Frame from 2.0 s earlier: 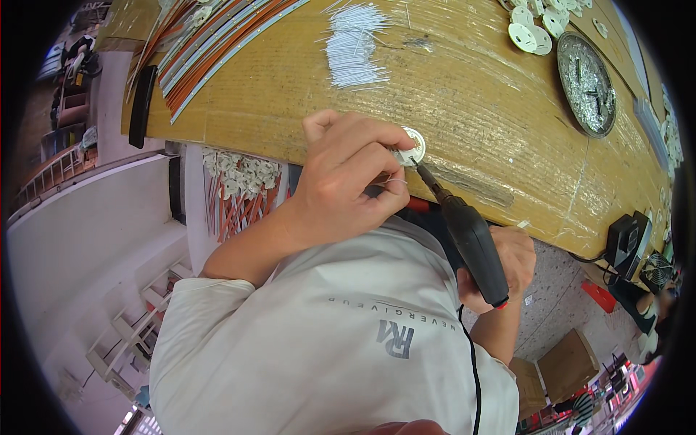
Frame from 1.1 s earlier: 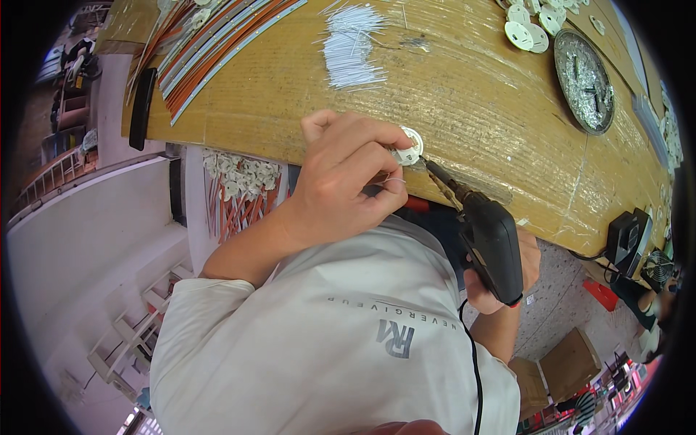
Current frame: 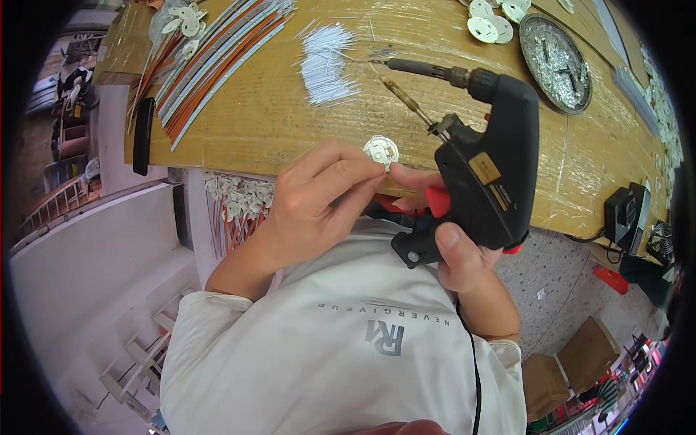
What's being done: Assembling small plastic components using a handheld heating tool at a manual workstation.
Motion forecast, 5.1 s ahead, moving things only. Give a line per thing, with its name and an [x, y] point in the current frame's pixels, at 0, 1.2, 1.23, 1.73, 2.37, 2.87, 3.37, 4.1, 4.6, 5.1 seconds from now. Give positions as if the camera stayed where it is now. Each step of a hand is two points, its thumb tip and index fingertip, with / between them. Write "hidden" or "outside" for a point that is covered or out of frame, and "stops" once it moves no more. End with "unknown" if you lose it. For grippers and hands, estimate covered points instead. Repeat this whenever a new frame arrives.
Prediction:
black soldering gun with red trigger: [492, 163] [526, 154] [526, 154] [524, 153] [523, 153] [523, 154] [506, 196] [475, 201] stops
thin LED strip with leads: [382, 172] hidden hidden hidden hidden hidden hidden [362, 180] stops
left hand: [377, 179]/[380, 168] [379, 162]/[378, 156] [379, 162]/[378, 155] [374, 162]/[376, 156] stops
right hand: [443, 232]/[428, 160] [482, 203]/[471, 152] [482, 203]/[471, 152] [485, 205]/[472, 154] [487, 205]/[471, 156] [488, 207]/[470, 152] [476, 256]/[473, 199] [460, 251]/[455, 236] [459, 249]/[453, 236] [459, 253]/[452, 222]

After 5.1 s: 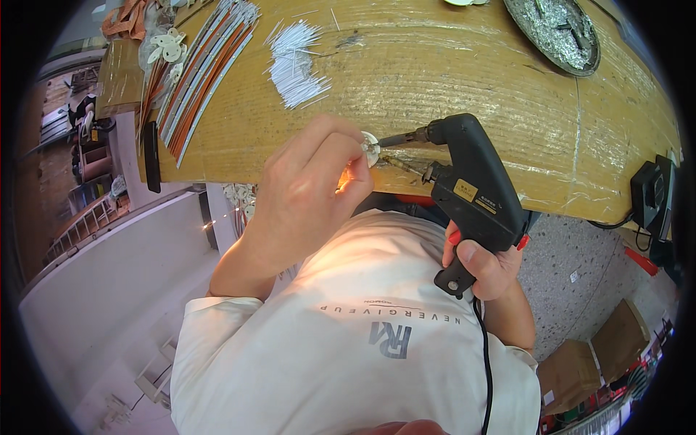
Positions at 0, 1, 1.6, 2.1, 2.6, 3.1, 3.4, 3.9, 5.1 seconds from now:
black soldering gun with red trigger: [478, 186] [492, 184] [501, 185] [506, 181] [491, 172] [505, 157] [613, 134] [586, 119] [587, 121]
round white plastic disc: [369, 149] [369, 149] [369, 149] [364, 154] [363, 210] [354, 217] [235, 211] hidden hidden
thin LED strip with leads: [344, 179] [344, 179] [343, 179] [339, 186] [314, 207] [305, 223] hidden hidden hidden
left hand: [355, 158]/[356, 156] [357, 158]/[355, 155] [357, 158]/[354, 156] [375, 176]/[363, 132] [371, 241]/[378, 185] [355, 249]/[352, 189] [249, 220]/[243, 190] [271, 218]/[258, 197] [380, 149]/[367, 115]
right hand: [464, 248]/[457, 214] [475, 246]/[466, 206] [479, 250]/[467, 212] [481, 250]/[466, 209] [449, 270]/[412, 184] [471, 257]/[424, 173] [589, 209]/[543, 128] [568, 175]/[529, 122] [567, 179]/[528, 121]

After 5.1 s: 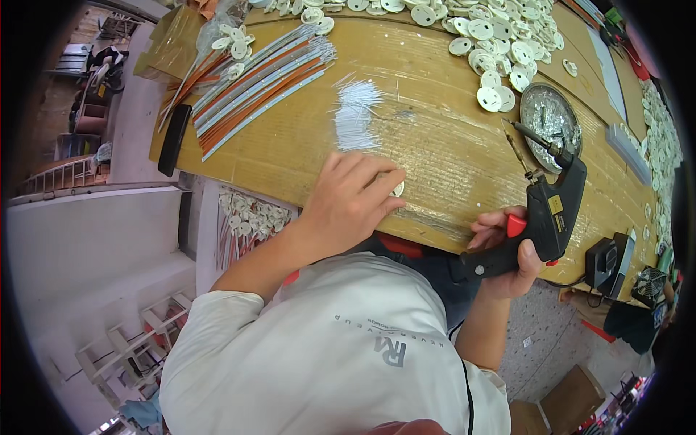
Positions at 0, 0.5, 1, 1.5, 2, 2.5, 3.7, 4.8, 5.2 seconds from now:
black soldering gun with red trigger: [555, 207] [555, 207] [552, 205] [551, 205] [549, 205] [474, 226] [471, 231] [500, 221] [480, 192]
round white plastic disc: [396, 186] [381, 190] [387, 187] [387, 187] [387, 187] [387, 187] [388, 187] stops
short white wire: hidden hidden hidden hidden [353, 142] [365, 186] [370, 187] [368, 187] [383, 186]
left hand: [402, 202]/[402, 175] [396, 201]/[391, 171] [390, 175]/[385, 160] [399, 91]/[397, 87] [379, 145]/[377, 141] [376, 184]/[373, 180] [377, 185]/[375, 182] [371, 191]/[368, 182] [391, 187]/[389, 178]
right hand: [533, 244]/[512, 202] [533, 246]/[513, 204] [531, 242]/[512, 201] [529, 239]/[510, 200] [527, 244]/[507, 204] [451, 274]/[470, 221] [453, 271]/[459, 261] [461, 269]/[467, 223] [433, 247]/[423, 195]

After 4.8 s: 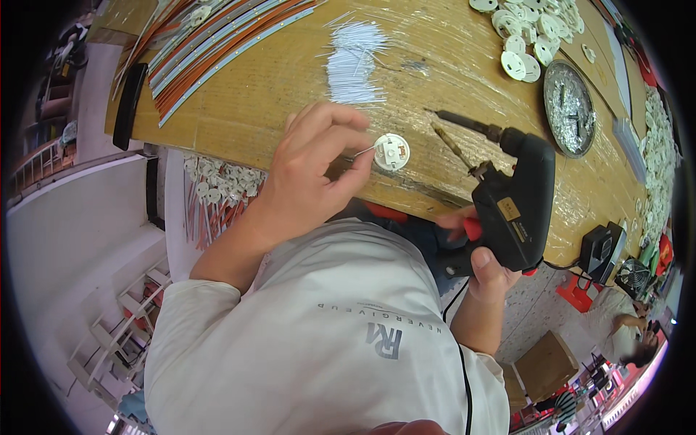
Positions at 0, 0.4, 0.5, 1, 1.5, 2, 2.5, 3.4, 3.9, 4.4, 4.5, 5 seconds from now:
black soldering gun with red trigger: [518, 202] [512, 174] [500, 167] [514, 155] [546, 184] [542, 186] [546, 196] [471, 225] [470, 225] [477, 226] [471, 227] [466, 227]
round white plastic disc: [391, 152] [396, 152] [394, 154] [394, 164] stops
short white wire: [365, 151] [384, 151] [383, 151] [378, 156] [387, 161] stops
left hand: [368, 156]/[366, 145] [393, 152]/[393, 142] [396, 155]/[396, 144] [386, 158]/[387, 154] [386, 165]/[389, 162] [384, 167]/[385, 164] stops
right hand: [475, 255]/[477, 198] [459, 238]/[436, 166] [453, 230]/[429, 159] [481, 210]/[459, 150] [513, 225]/[491, 172] [511, 228]/[489, 172] [515, 240]/[488, 183] [449, 273]/[441, 240] [448, 273]/[440, 242] [454, 275]/[448, 235] [447, 276]/[444, 239] [440, 277]/[443, 239]

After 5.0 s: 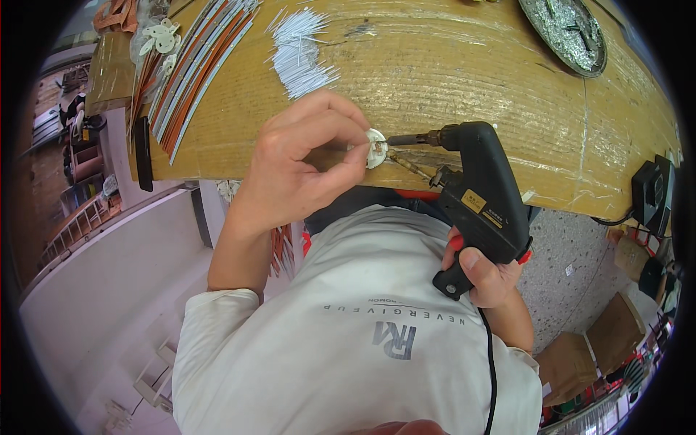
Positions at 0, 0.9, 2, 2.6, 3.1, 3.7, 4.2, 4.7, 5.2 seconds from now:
black soldering gun with red trigger: [486, 192] [524, 180] [568, 130] [543, 118] [547, 125] [536, 114] [517, 96] [540, 161] [499, 151]
thin LED strip with leads: [202, 92] [202, 92] [202, 92] [204, 96] hidden hidden hidden [364, 209] [360, 225]
left hand: [363, 149]/[366, 141] [362, 150]/[365, 141] [251, 60]/[242, 54] [238, 58]/[230, 60] [210, 85]/[213, 81] [274, 133]/[276, 108] [267, 117]/[267, 101] [376, 210]/[391, 190] [379, 228]/[393, 214]
right hand: [463, 255]/[464, 211] [497, 247]/[489, 192] [548, 186]/[527, 137] [523, 173]/[506, 128] [514, 177]/[508, 169] [509, 154]/[503, 119] [496, 132]/[501, 116] [468, 203]/[480, 143] [415, 206]/[437, 144]

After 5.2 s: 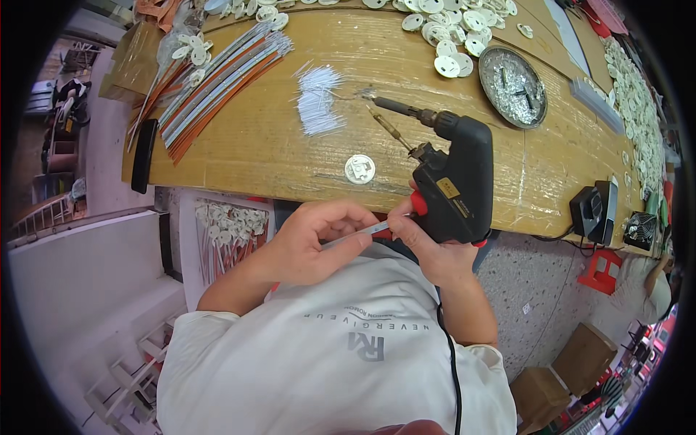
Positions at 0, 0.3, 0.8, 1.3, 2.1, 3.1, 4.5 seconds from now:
black soldering gun with red trigger: [457, 183] [465, 182] [460, 184] [479, 194] [443, 231] [476, 212] [472, 147]
thin LED strip with leads: [353, 235] [351, 231] [348, 225] [334, 208] [334, 204] stops
left hand: [367, 239]/[378, 229] [377, 231]/[379, 226] [364, 220]/[366, 220] [352, 195]/[353, 189] [353, 191]/[353, 187] stops
right hand: [395, 224]/[413, 179] [396, 222]/[415, 176] [393, 221]/[409, 180] [445, 236]/[451, 193] [437, 262]/[443, 248] [437, 260]/[449, 207] [430, 184]/[429, 157]

